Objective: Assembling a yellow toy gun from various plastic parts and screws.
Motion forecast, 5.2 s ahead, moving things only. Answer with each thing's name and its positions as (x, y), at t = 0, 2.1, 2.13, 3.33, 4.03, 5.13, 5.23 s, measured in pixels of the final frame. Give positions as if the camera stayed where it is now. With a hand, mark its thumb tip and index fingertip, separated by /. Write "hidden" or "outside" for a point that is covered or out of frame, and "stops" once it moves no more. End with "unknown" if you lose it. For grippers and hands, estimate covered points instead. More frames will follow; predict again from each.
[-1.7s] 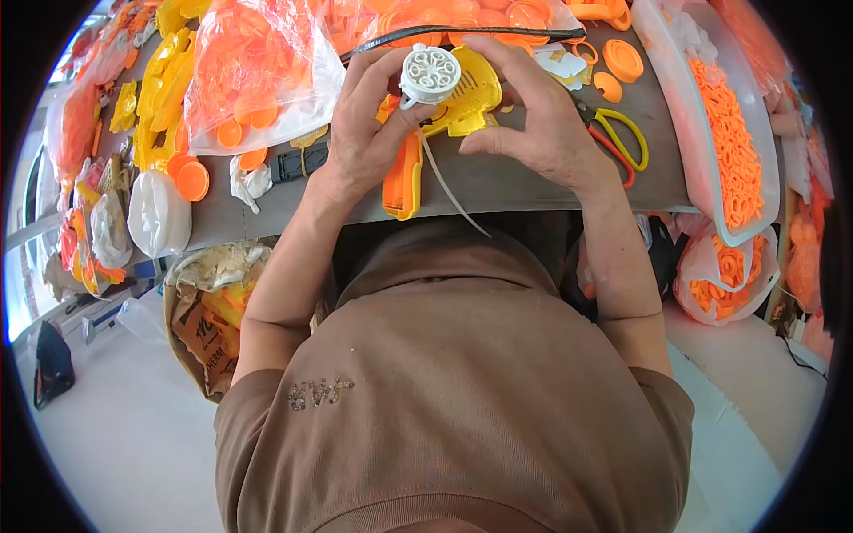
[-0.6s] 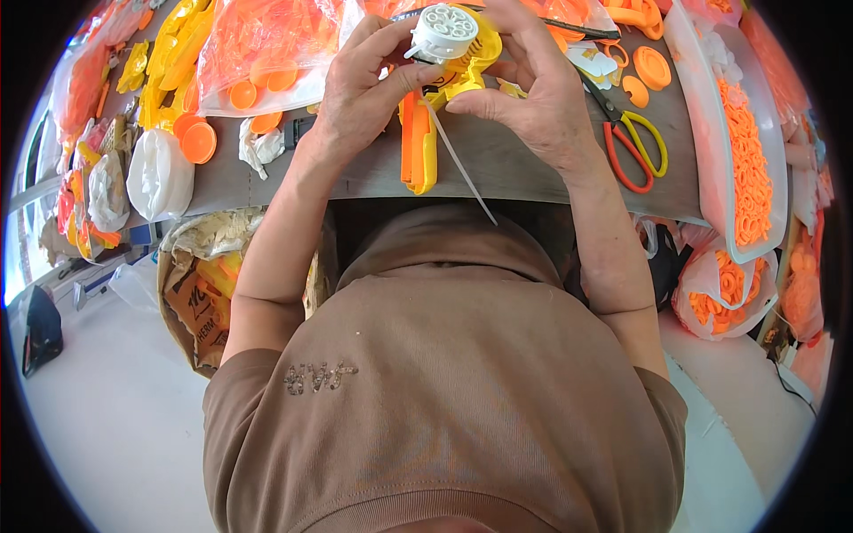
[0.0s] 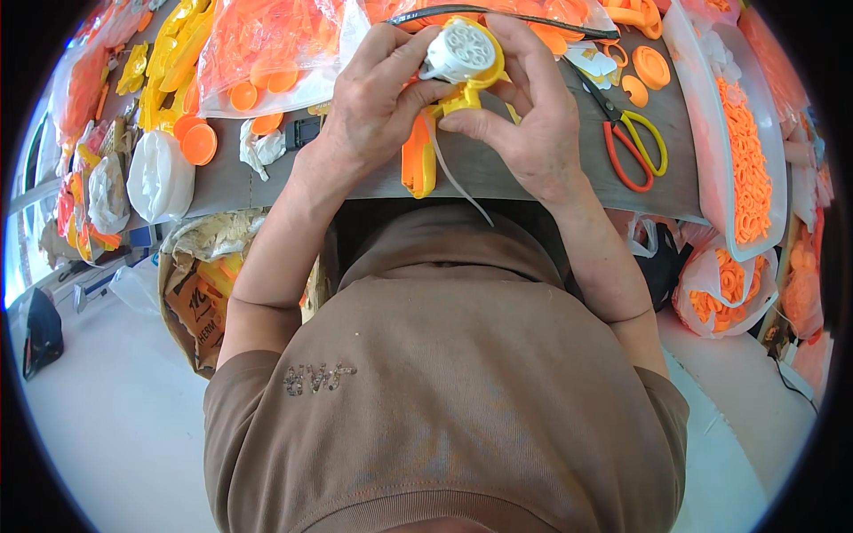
white motor mechanism with clear tube: (458, 51) (507, 69) (508, 68) (512, 63) (531, 81) (478, 90) (478, 88)
scissors with red and yellow handles: (616, 117) (617, 116) (618, 117) (519, 272) (629, 166) (620, 123) (620, 123)
left hand: (438, 88)/(445, 35) (485, 233)/(500, 221) (488, 234)/(504, 223) (491, 243)/(514, 221) (180, 173)/(182, 167) (508, 178)/(517, 168) (514, 172)/(522, 163)
right hand: (451, 121)/(486, 22) (644, 156)/(648, 124) (644, 155)/(647, 122) (509, 303)/(511, 249) (630, 188)/(640, 157) (592, 164)/(599, 151) (691, 109)/(689, 99)

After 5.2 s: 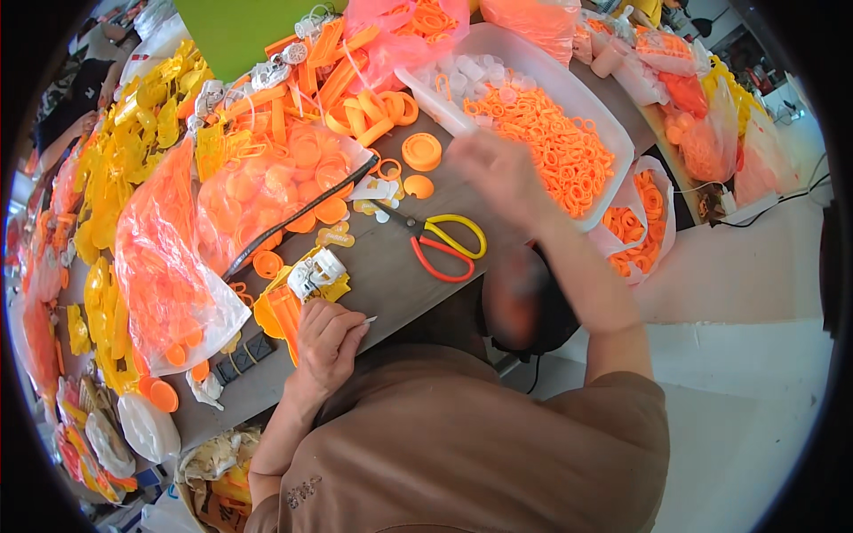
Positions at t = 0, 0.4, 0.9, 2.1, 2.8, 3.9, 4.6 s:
small translucent plastic cap: hidden hidden (408, 232) (346, 309) (346, 315) (334, 285) (336, 295)
left hand: (365, 327)/(362, 321) (373, 321)/(369, 314) (354, 307)/(351, 304) (334, 314)/(335, 313) (346, 324)/(328, 299) (343, 303)/(328, 273) (339, 314)/(326, 285)
right hand: (458, 171)/(454, 162) (465, 86)/(461, 79) (422, 226)/(409, 213) (359, 320)/(338, 286) (357, 333)/(342, 290) (413, 247)/(402, 256) (344, 291)/(352, 288)

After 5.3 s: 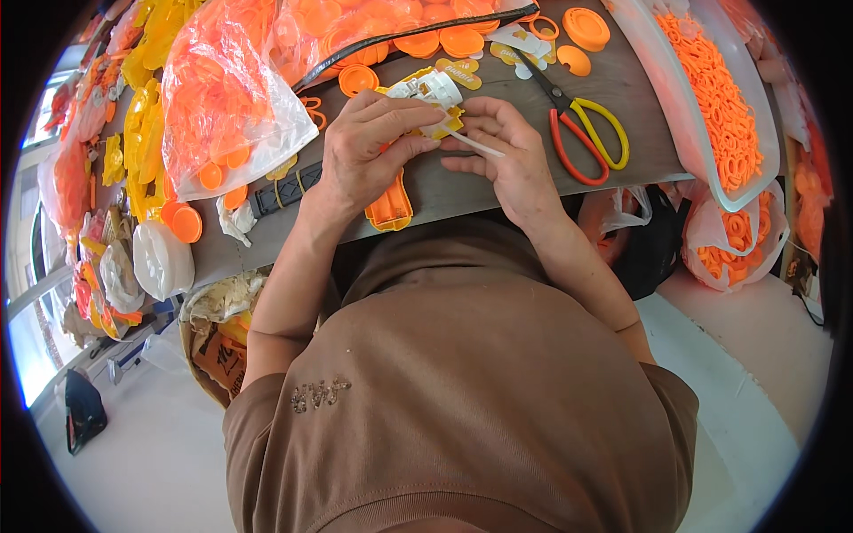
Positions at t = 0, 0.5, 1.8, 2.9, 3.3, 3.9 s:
white motor mechanism with clear tube: (428, 91) (430, 85) (423, 72) (444, 94) stops
yellow gun half-shell with orange grip insert: (386, 153) (378, 157) (372, 147) (404, 140) (398, 140) (374, 139)
small translucent plastic cap: (435, 125) (433, 114) (422, 98) (465, 124) stops
left hand: (430, 144)/(438, 116) (425, 128)/(434, 96) (410, 111)/(416, 83) (406, 167)/(393, 105) (401, 160)/(378, 103) (468, 220)/(480, 195)
right hand: (466, 127)/(459, 107) (477, 128)/(459, 108) (455, 147)/(439, 95) (478, 130)/(503, 78) (699, 91)/(696, 89) (493, 213)/(493, 187)

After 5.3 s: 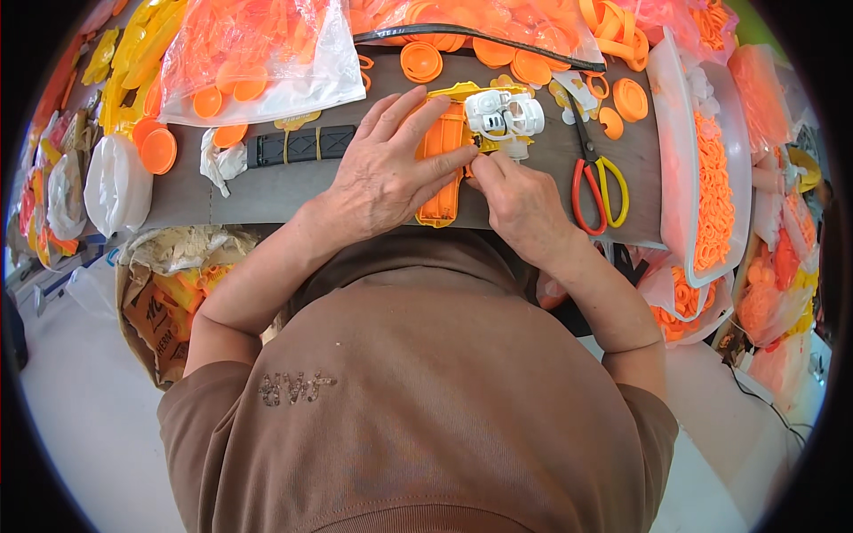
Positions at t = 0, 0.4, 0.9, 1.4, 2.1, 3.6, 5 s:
orange ring trigger: (469, 168) (471, 161) (480, 157) (469, 156) (450, 167) (466, 169) (489, 154)
black block with rubber bands: (301, 145) (301, 145) (295, 151) (396, 34) (425, 52) (341, 92) (321, 139)
left hand: (444, 175)/(467, 151) (437, 176)/(456, 136) (305, 169)/(283, 129) (405, 38)/(390, 12) (435, 84)/(403, 20) (346, 133)/(327, 67) (110, 119)/(111, 110)
right hand: (476, 187)/(485, 178) (481, 179)/(483, 166) (441, 235)/(448, 175) (434, 220)/(435, 179) (423, 225)/(430, 180) (428, 228)/(430, 191) (470, 198)/(483, 168)

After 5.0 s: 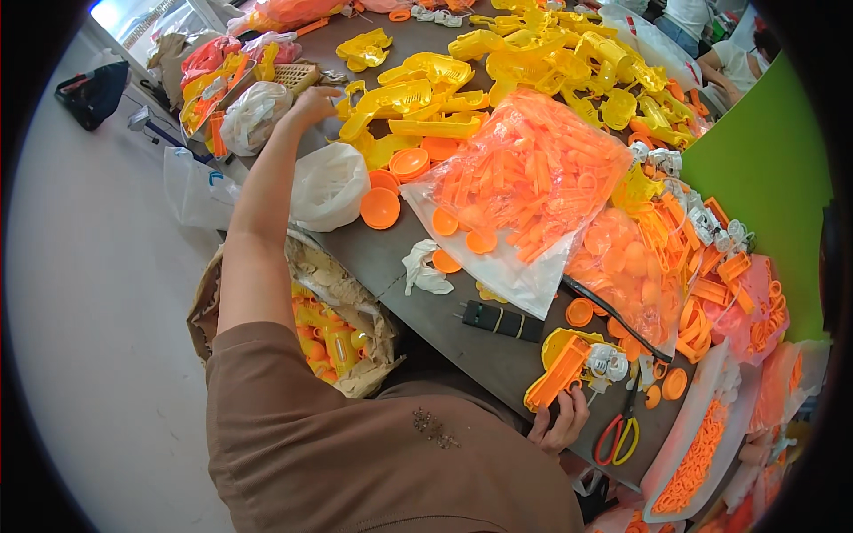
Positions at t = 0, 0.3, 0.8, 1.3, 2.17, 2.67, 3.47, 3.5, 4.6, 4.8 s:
white motor mechanism with clear tube: (606, 361) (606, 361) (606, 361) (606, 361) hidden hidden hidden hidden (626, 445) (603, 446)
yellow gun half-shell with orange grip insert: (565, 362) (565, 362) (565, 362) (565, 362) (550, 380) (548, 380) (543, 381) (542, 381) (592, 396) (577, 400)
yellow vented gun cover shell: (350, 99) (348, 88) (355, 63) (534, 392) (592, 352) (590, 352) (587, 355) (586, 356) (574, 428) (558, 435)
left hand: (334, 110)/(338, 102) (333, 105)/(334, 102) (322, 63)/(327, 54) (516, 338)/(517, 335) (563, 367)/(588, 324) (564, 368)/(587, 326) (560, 373)/(584, 330) (559, 373)/(583, 331) (537, 439)/(573, 373) (524, 444)/(563, 369)
right hand: (546, 405)/(565, 391) (544, 403)/(563, 389) (549, 404)/(563, 393) (554, 433)/(576, 398) (620, 391)/(620, 376) (610, 389)/(614, 373) (604, 384)/(612, 366) (602, 384)/(611, 365) (576, 454)/(647, 416) (565, 451)/(634, 418)

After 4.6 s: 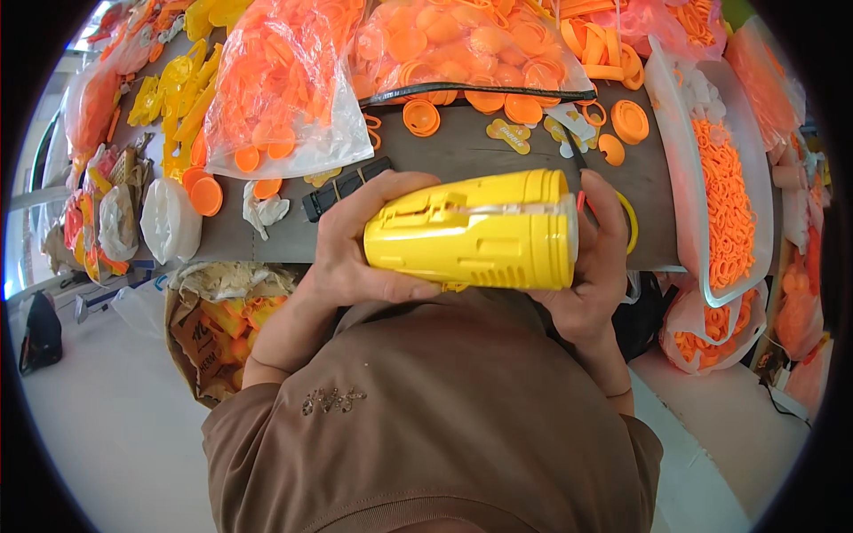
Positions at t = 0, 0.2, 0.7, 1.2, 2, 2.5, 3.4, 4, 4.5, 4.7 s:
white motor mechanism with clear tube: (572, 229) (536, 250) (484, 265) (493, 267) (499, 265) (530, 255) (536, 266) (527, 280) (522, 272) (527, 264)
yellow gun half-shell with orange grip insert: (473, 192) (458, 209) (434, 222) (440, 227) (431, 227) (442, 227) (436, 239) (446, 250) (449, 247) (455, 243)
yellow vented gun cover shell: (469, 249) (444, 272) (411, 287) (419, 286) (413, 271) (438, 272) (430, 288) (433, 299) (442, 293) (449, 289)
left hand: (436, 291)/(430, 183) (420, 308)/(413, 188) (394, 307)/(392, 196) (398, 310)/(396, 201) (403, 303)/(393, 203) (418, 284)/(406, 198) (414, 304)/(377, 208) (417, 311)/(391, 191) (407, 287)/(434, 209) (410, 282)/(433, 203)
right hand: (516, 280)/(584, 170) (504, 283)/(559, 183) (479, 295)/(520, 201) (478, 356)/(506, 186) (465, 330)/(490, 197) (472, 309)/(496, 200) (466, 327)/(500, 204) (456, 322)/(498, 224) (463, 318)/(496, 216) (464, 314)/(492, 207)

